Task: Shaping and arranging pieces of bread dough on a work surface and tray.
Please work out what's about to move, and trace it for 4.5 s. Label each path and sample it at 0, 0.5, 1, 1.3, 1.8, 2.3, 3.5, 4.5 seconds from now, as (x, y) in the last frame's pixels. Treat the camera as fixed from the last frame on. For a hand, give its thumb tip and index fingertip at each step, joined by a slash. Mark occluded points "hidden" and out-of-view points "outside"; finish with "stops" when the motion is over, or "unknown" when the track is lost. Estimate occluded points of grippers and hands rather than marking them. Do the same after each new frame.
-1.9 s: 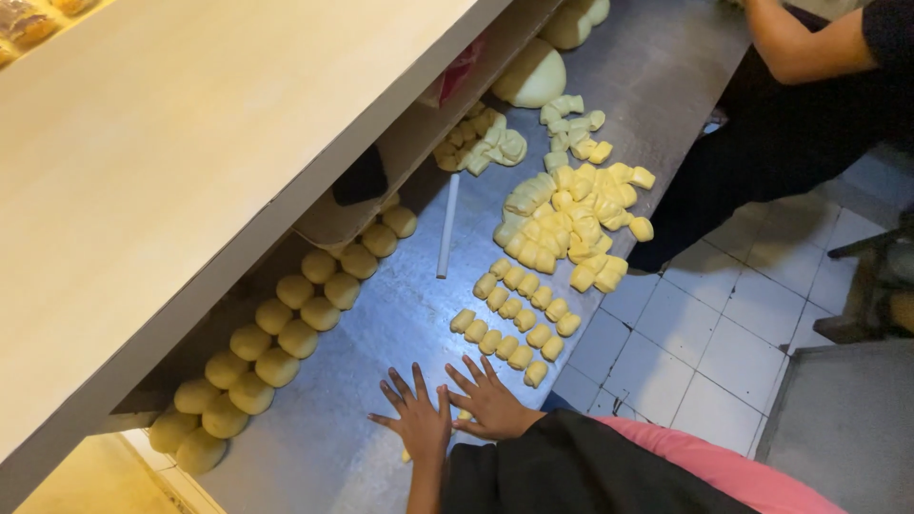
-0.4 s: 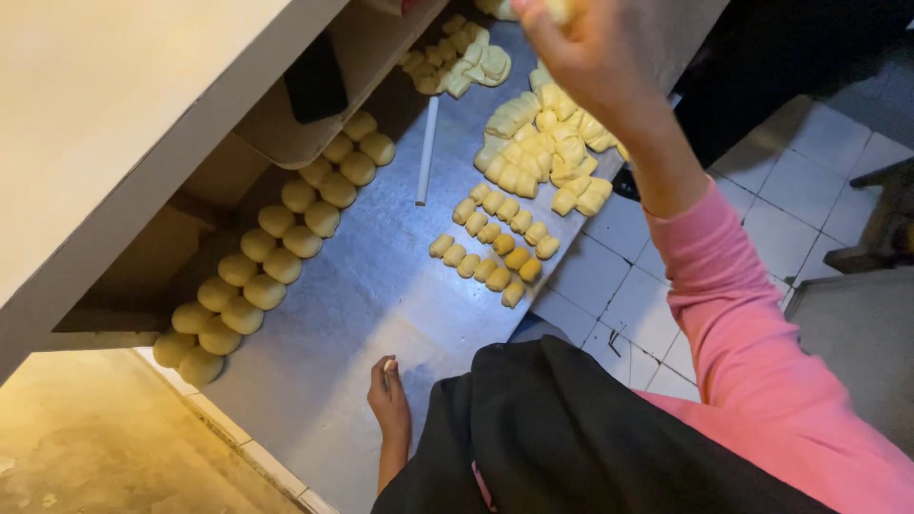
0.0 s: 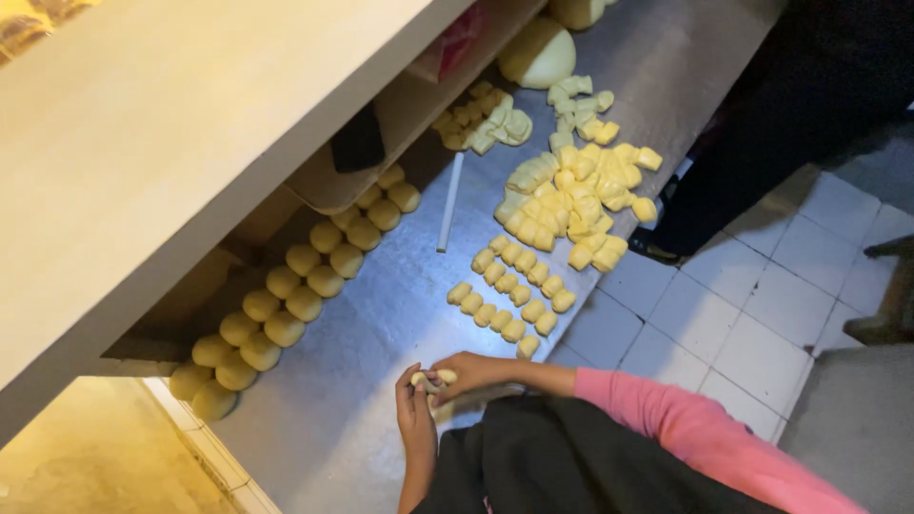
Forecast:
small piece of yellow dough: (446, 377) (458, 383) (464, 387) (463, 386) (469, 392) (463, 388) stops
left hand: (414, 387)/(417, 366) (428, 387)/(417, 378) (436, 387)/(437, 396) (434, 391)/(436, 389) (434, 402)/(440, 401) (423, 395)/(433, 396) (438, 385)/(448, 399) (441, 389)/(438, 380)
right hand: (436, 403)/(432, 382) (465, 392)/(472, 397) (475, 390)/(482, 393) (473, 390)/(484, 393) (480, 394)/(486, 393) (479, 393)/(484, 387) (477, 386)/(483, 392) (466, 392)/(471, 399)

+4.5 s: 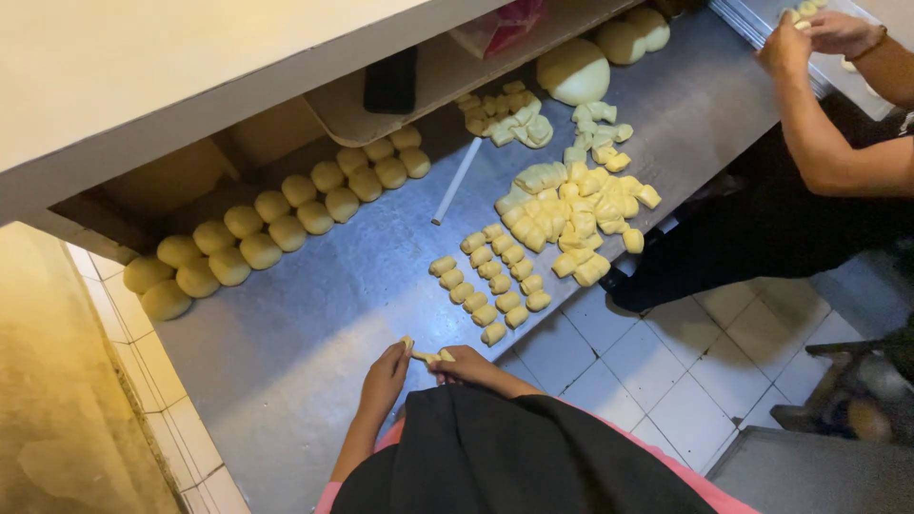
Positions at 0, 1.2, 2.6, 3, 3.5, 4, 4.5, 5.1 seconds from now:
small piece of yellow dough: (436, 357) (429, 357) (397, 338) (447, 298) (551, 245) (539, 402) (527, 412) (540, 443)
small piece of yellow dough: hidden hidden hidden (394, 352) (392, 338) (468, 360) (499, 378) (498, 400)
left hand: (409, 353)/(408, 345) (415, 376)/(413, 365) (358, 361)/(357, 349) (372, 369)/(371, 361) (391, 324)/(396, 330) (473, 352)/(482, 342) (499, 389)/(510, 371) (498, 381)/(510, 402)
right hand: (431, 364)/(433, 373) (428, 351)/(425, 357) (413, 330)/(408, 328) (448, 293)/(438, 294) (545, 250)/(562, 235) (556, 383)/(540, 383) (531, 411)/(537, 403) (560, 430)/(548, 436)

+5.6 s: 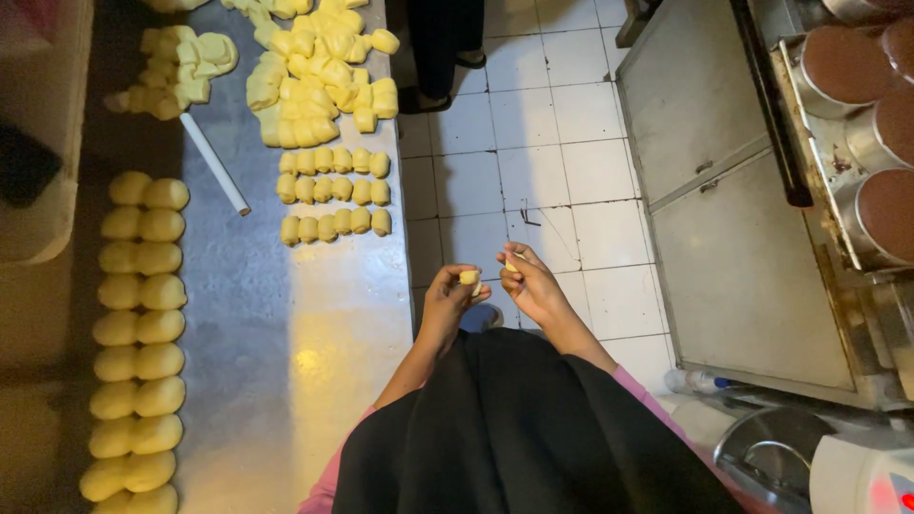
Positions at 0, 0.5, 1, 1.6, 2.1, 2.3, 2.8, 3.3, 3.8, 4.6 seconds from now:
small piece of yellow dough: (511, 264) (517, 268) (489, 259) (383, 284) hidden hidden hidden hidden hidden hidden
small piece of yellow dough: (468, 277) (454, 276) (419, 270) (335, 351) hidden hidden hidden hidden hidden hidden
left hand: (472, 282)/(472, 268) (454, 276)/(460, 267) (423, 281)/(413, 256) (338, 350)/(334, 342) (351, 354)/(331, 340) (329, 363)/(303, 352) (358, 349)/(330, 334) (376, 375)/(351, 356) (339, 391)/(310, 376) (348, 396)/(326, 378)
right hand: (510, 253)/(508, 248) (519, 245)/(509, 255) (494, 275)/(476, 247) (382, 293)/(375, 284) (353, 345)/(328, 334) (347, 322)/(333, 311) (355, 333)/(334, 327) (380, 355)/(355, 347) (382, 328)/(355, 317) (385, 333)/(357, 316)

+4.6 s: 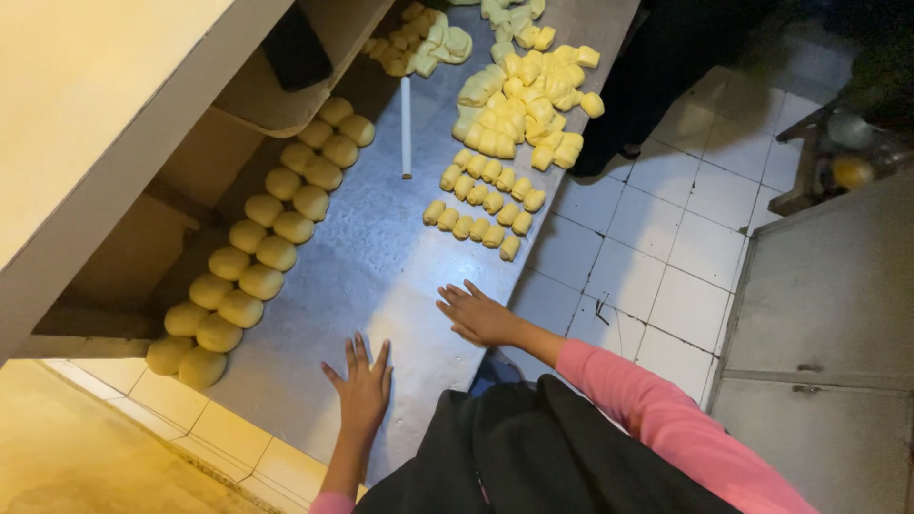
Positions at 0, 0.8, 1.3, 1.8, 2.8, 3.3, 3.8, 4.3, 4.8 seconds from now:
small piece of yellow dough: hidden hidden hidden hidden hidden hidden hidden (644, 14) (515, 241)
left hand: (390, 365)/(381, 338) (381, 350)/(360, 325) (422, 331)/(399, 308) (380, 378)/(383, 357) (411, 292)/(400, 327) (365, 346)/(366, 380) (367, 339)/(369, 371) (367, 349)/(371, 380) (358, 352)/(365, 372)
right hand: (452, 330)/(438, 302) (446, 309)/(439, 276) (415, 334)/(404, 302) (455, 307)/(452, 305) (556, 294)/(557, 313) (501, 171)/(492, 169) outside outside (463, 14)/(469, 3)

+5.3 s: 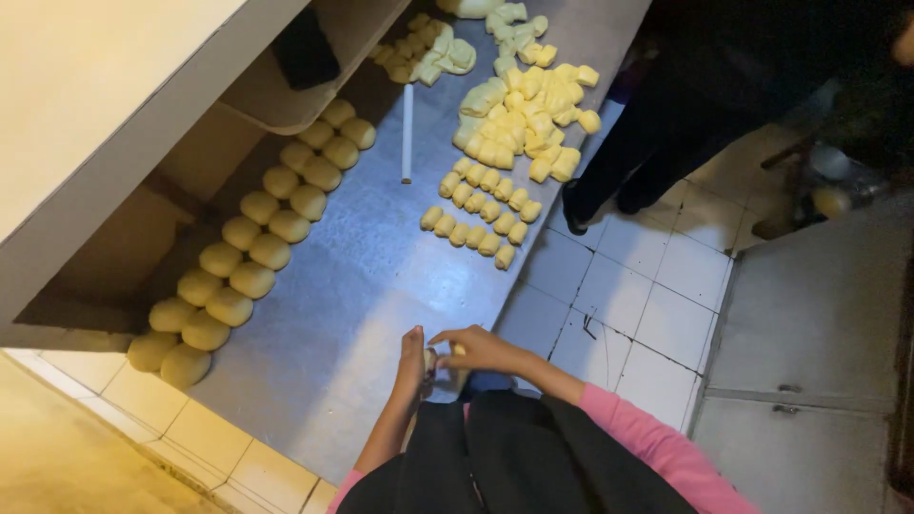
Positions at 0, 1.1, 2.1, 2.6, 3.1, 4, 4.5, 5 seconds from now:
small piece of yellow dough: (460, 350) (578, 322) (589, 303) (580, 303) (549, 299) (477, 290) (487, 285) (430, 297)
small piece of yellow dough: (428, 360) (541, 318) (588, 284) hidden hidden hidden hidden (417, 314)
left hand: (415, 331)/(418, 330) (542, 319)/(537, 316) (586, 273)/(583, 272) (573, 312)/(569, 307) (499, 312)/(490, 293) (466, 315)/(457, 312) (474, 284)/(474, 284) (414, 321)/(413, 314)
right hand: (438, 364)/(429, 341) (563, 319)/(559, 317) (583, 284)/(580, 287) (582, 309)/(581, 311) (504, 292)/(514, 301) (482, 295)/(478, 298) (491, 285)/(489, 285) (422, 309)/(425, 308)

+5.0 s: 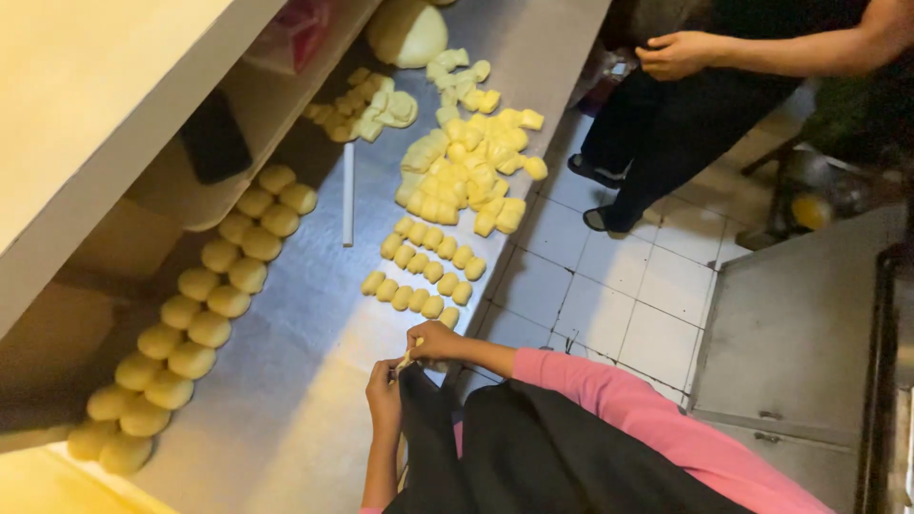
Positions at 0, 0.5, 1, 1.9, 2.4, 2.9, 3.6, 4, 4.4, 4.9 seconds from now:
small piece of yellow dough: (417, 344) (390, 384) (416, 346) hidden hidden hidden hidden hidden hidden hidden
small piece of yellow dough: (404, 363) (375, 376) (347, 389) (324, 410) (311, 422) (301, 410) (288, 395) (283, 399) hidden hidden
left hand: (402, 370)/(400, 362) (395, 388)/(376, 373) (341, 383)/(346, 387) (334, 370)/(344, 388) (310, 402)/(314, 415) (324, 371)/(286, 364) (301, 334)/(272, 330) (301, 336)/(266, 330) (321, 354)/(277, 352) (347, 382)/(300, 382)
right hand: (409, 357)/(413, 355) (391, 380)/(392, 382) (406, 357)/(407, 347) unknown

